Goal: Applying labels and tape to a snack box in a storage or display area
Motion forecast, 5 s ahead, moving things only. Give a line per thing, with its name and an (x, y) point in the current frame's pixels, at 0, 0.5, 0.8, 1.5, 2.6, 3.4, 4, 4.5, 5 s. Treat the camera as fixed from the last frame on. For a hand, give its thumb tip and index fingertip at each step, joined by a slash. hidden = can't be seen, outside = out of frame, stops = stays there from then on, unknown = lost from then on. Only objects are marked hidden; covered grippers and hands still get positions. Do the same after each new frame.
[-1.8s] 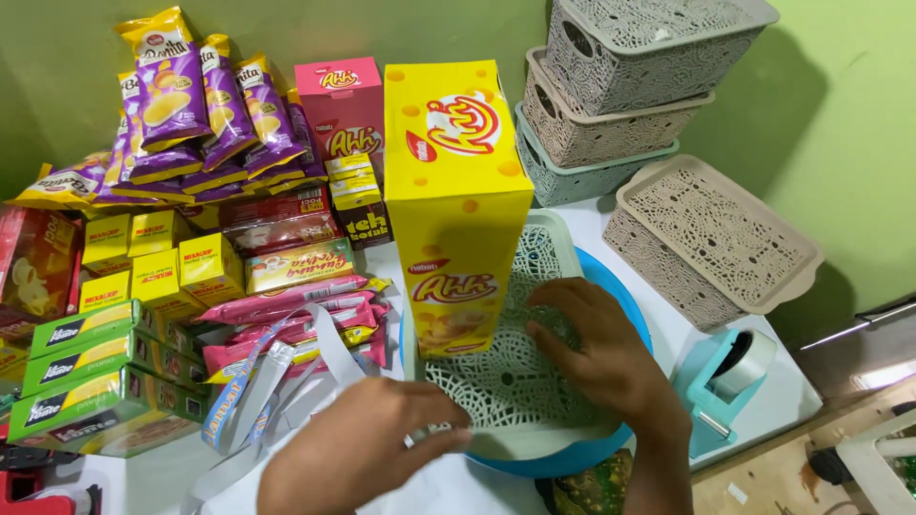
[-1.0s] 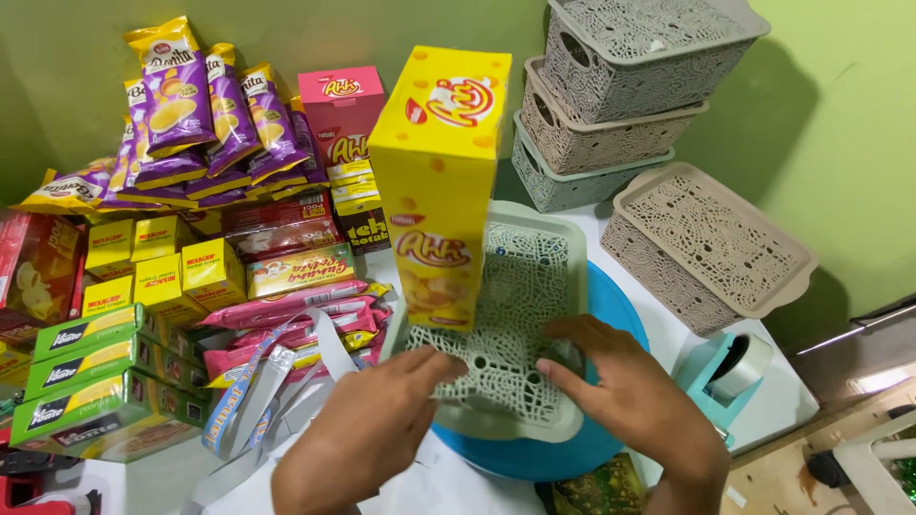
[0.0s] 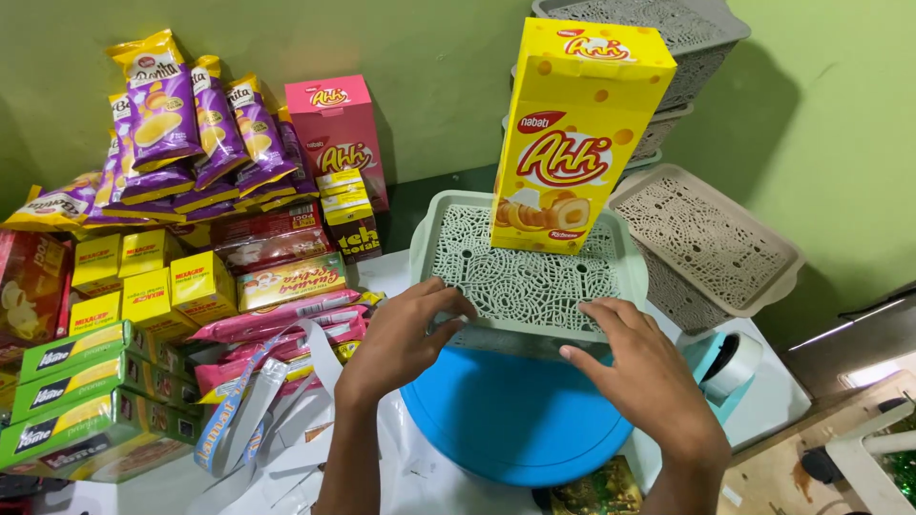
tall yellow Ahh snack box: (572, 139) (552, 134) stops
left hand: (461, 326)/(472, 319) (475, 318)/(484, 312) (474, 320)/(489, 300) (493, 315)/(503, 301) (704, 437)/(699, 397) (682, 437)/(686, 390) (669, 426)/(684, 400) (665, 412)/(684, 402) (662, 407)/(684, 405)
right hand: (566, 349)/(580, 305) (554, 335)/(577, 286) (560, 325)/(581, 289) (560, 324)/(575, 286) (735, 433)/(737, 412) (721, 425)/(701, 402) (706, 461)/(685, 440) (698, 456)/(682, 441) (697, 451)/(681, 438)

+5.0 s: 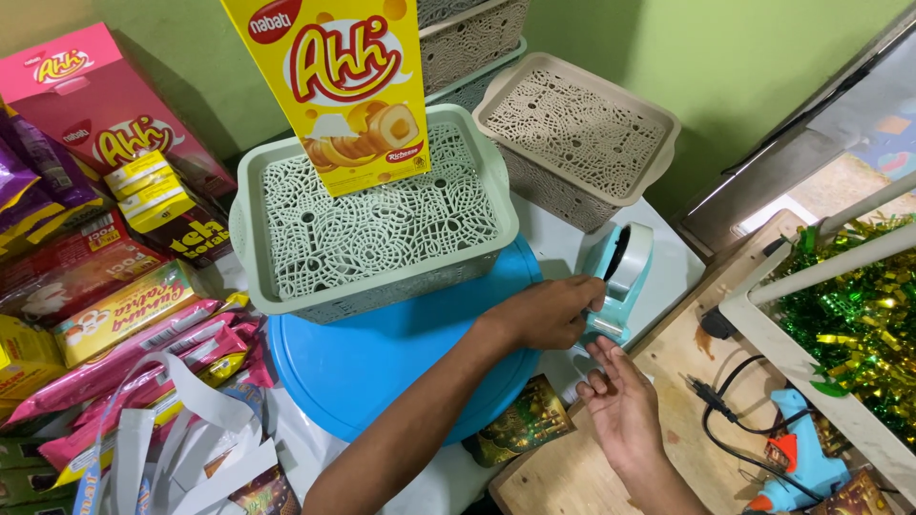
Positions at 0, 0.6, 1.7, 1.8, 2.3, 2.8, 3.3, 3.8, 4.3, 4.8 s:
tall yellow Ahh snack box: (343, 69) (343, 69) (343, 69) (343, 69) (336, 46) (201, 99) (144, 168) (213, 176) (285, 143) (283, 130)
pale green lidded lace basket: (374, 217) (374, 217) (374, 217) (374, 217) (371, 220) (325, 266) (319, 303) (358, 289) (377, 269) (382, 254)
round blue turntable: (401, 336) (401, 336) (401, 336) (401, 336) (405, 349) (401, 355) (416, 348) (405, 353) stops
left hand: (574, 321)/(593, 313) (578, 305)/(609, 297) (341, 290)/(348, 278) (341, 292)/(349, 282) (329, 292)/(338, 284) (267, 322)/(276, 297) (180, 331)/(192, 300) (231, 318)/(232, 265) (309, 320)/(276, 280) (279, 254)/(271, 274)
right hand: (614, 350)/(599, 340) (616, 375)/(590, 381) (393, 259)/(385, 232) (391, 256)/(383, 232) (401, 244)/(393, 225) (371, 297)/(351, 253) (356, 462)/(330, 336) (447, 366)/(415, 272) (499, 290)/(469, 196) (480, 310)/(457, 205)

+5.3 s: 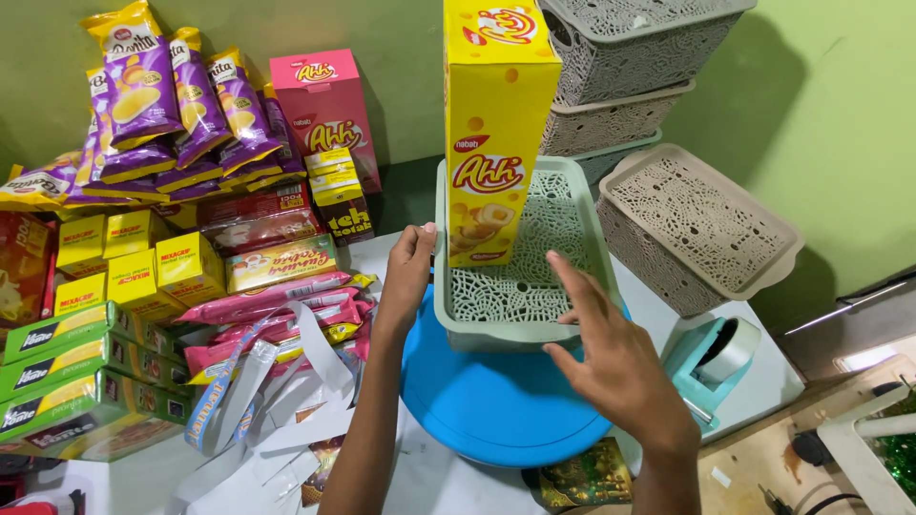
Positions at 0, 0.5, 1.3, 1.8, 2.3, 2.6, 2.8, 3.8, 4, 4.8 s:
tall yellow Ahh snack box: (495, 132) (526, 123) (515, 121) (512, 122) (513, 117) (509, 114) (499, 124) stops
pale green lidded lace basket: (522, 255) (540, 254) (535, 241) (531, 238) stops
left hand: (431, 226)/(432, 251) (441, 254)/(437, 226) (447, 254)/(457, 224) (454, 265)/(454, 231) (495, 268)/(508, 245) (500, 283)/(511, 266) (503, 282)/(508, 272) (473, 272)/(478, 265) (482, 286)/(480, 275) (464, 284)/(457, 227)
right hand: (547, 352)/(550, 251) (487, 353)/(484, 274) (489, 319)/(505, 248) (510, 303)/(530, 236) (514, 307)/(528, 239) (509, 309)/(522, 238) (511, 308)/(520, 242) (506, 298)/(503, 257) (509, 292)/(499, 271) (506, 284)/(506, 276)

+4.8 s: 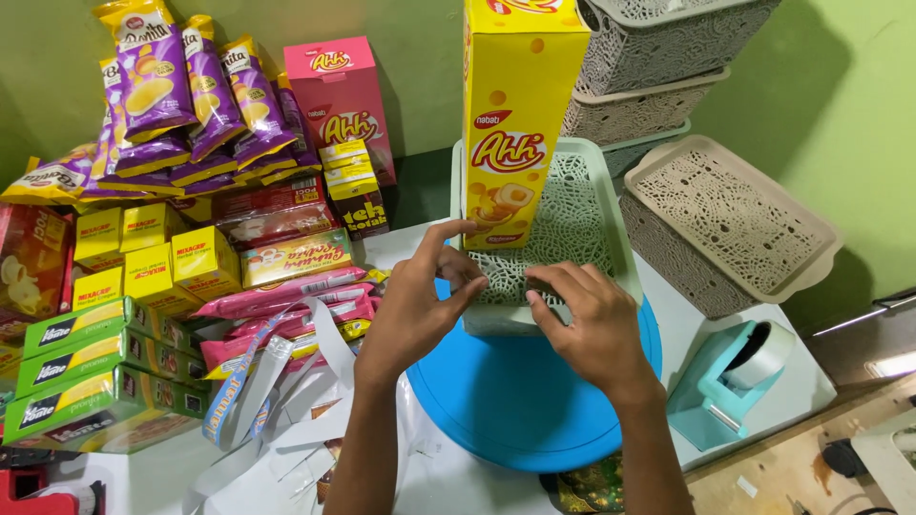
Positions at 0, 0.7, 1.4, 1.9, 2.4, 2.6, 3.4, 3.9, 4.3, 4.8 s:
tall yellow Ahh snack box: (517, 120) (554, 109) (533, 115) (497, 135) (518, 125) (537, 121) (564, 115) (493, 132) (521, 122) (531, 121)
pale green lidded lace basket: (544, 236) (565, 241) (553, 239) (532, 245) (546, 236) (554, 237) (577, 243) (532, 240) (548, 236) (554, 237)
left hand: (484, 286)/(476, 226) (456, 262)/(451, 222) (472, 286)/(468, 225) (501, 295)/(487, 240) (482, 288)/(483, 230) (482, 279)/(483, 228) (480, 277)/(484, 232) (488, 295)/(496, 265) (477, 288)/(486, 254) (479, 277)/(486, 248)
right hand: (527, 285)/(526, 276) (475, 354)/(472, 297) (516, 357)/(511, 308) (514, 345)/(520, 299) (502, 355)/(514, 309) (496, 361)/(505, 294) (484, 363)/(500, 301) (510, 357)/(517, 314) (493, 369)/(503, 301) (493, 366)/(496, 302)

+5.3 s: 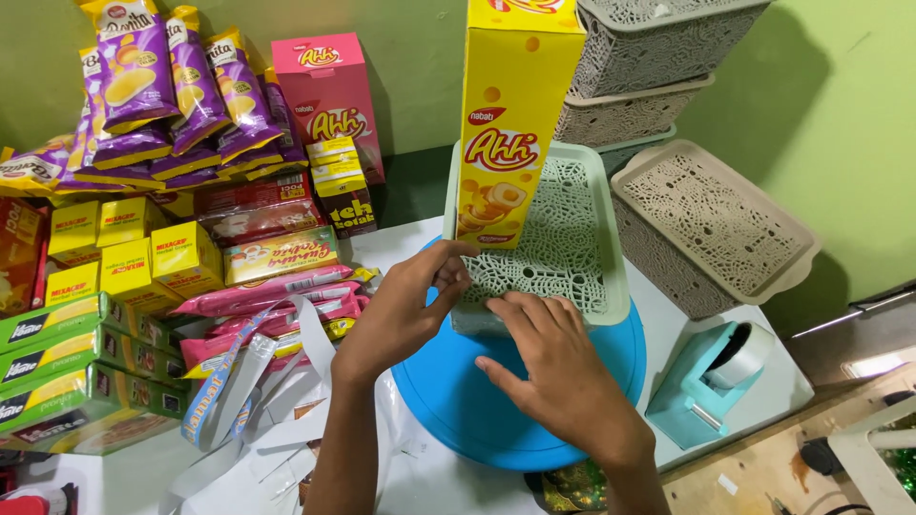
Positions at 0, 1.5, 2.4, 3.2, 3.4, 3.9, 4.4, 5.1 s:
left hand: (469, 286)/(478, 260) (474, 301)/(492, 257) (412, 262)/(430, 285) (396, 228)/(421, 224) (467, 270)/(469, 256) (467, 292)/(463, 268) stops
right hand: (479, 363)/(486, 303) (510, 298)/(486, 289) (547, 284)/(532, 253) (598, 288)/(579, 253) (555, 284)/(574, 245) (504, 265)/(521, 243) (504, 271)/(501, 240) (492, 275)/(482, 261)

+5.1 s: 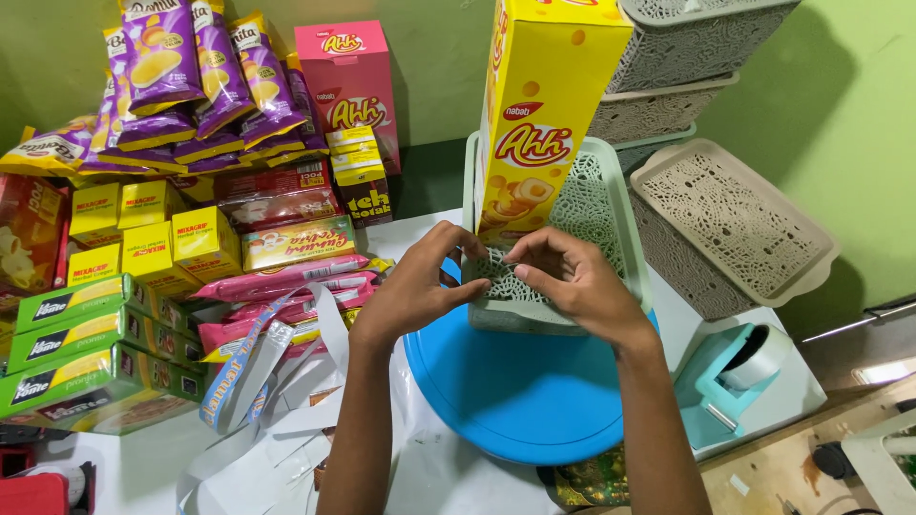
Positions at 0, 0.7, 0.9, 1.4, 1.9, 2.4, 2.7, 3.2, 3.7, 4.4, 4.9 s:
small piece of clear tape: (497, 257) (495, 256) (495, 255) (496, 254) (496, 253) (495, 255) (500, 254) (497, 255) (496, 247) (504, 250) (506, 241)
left hand: (489, 287)/(481, 255) (475, 268)/(483, 252) (477, 266)/(487, 253) (478, 264)/(490, 258) (477, 265)/(489, 258) (479, 269)/(491, 265) (479, 268)/(494, 262) (479, 269)/(493, 261) (484, 271)/(493, 252) (485, 270)/(492, 254) (484, 271)/(496, 243)
right hand: (516, 268)/(506, 253) (513, 265)/(502, 255) (509, 266)/(502, 256) (508, 266)/(500, 257) (507, 263)/(499, 256) (506, 266)/(498, 256) (517, 260)/(505, 256) (523, 269)/(500, 240) (512, 268)/(501, 233) (521, 262)/(511, 244) (543, 266)/(521, 257)

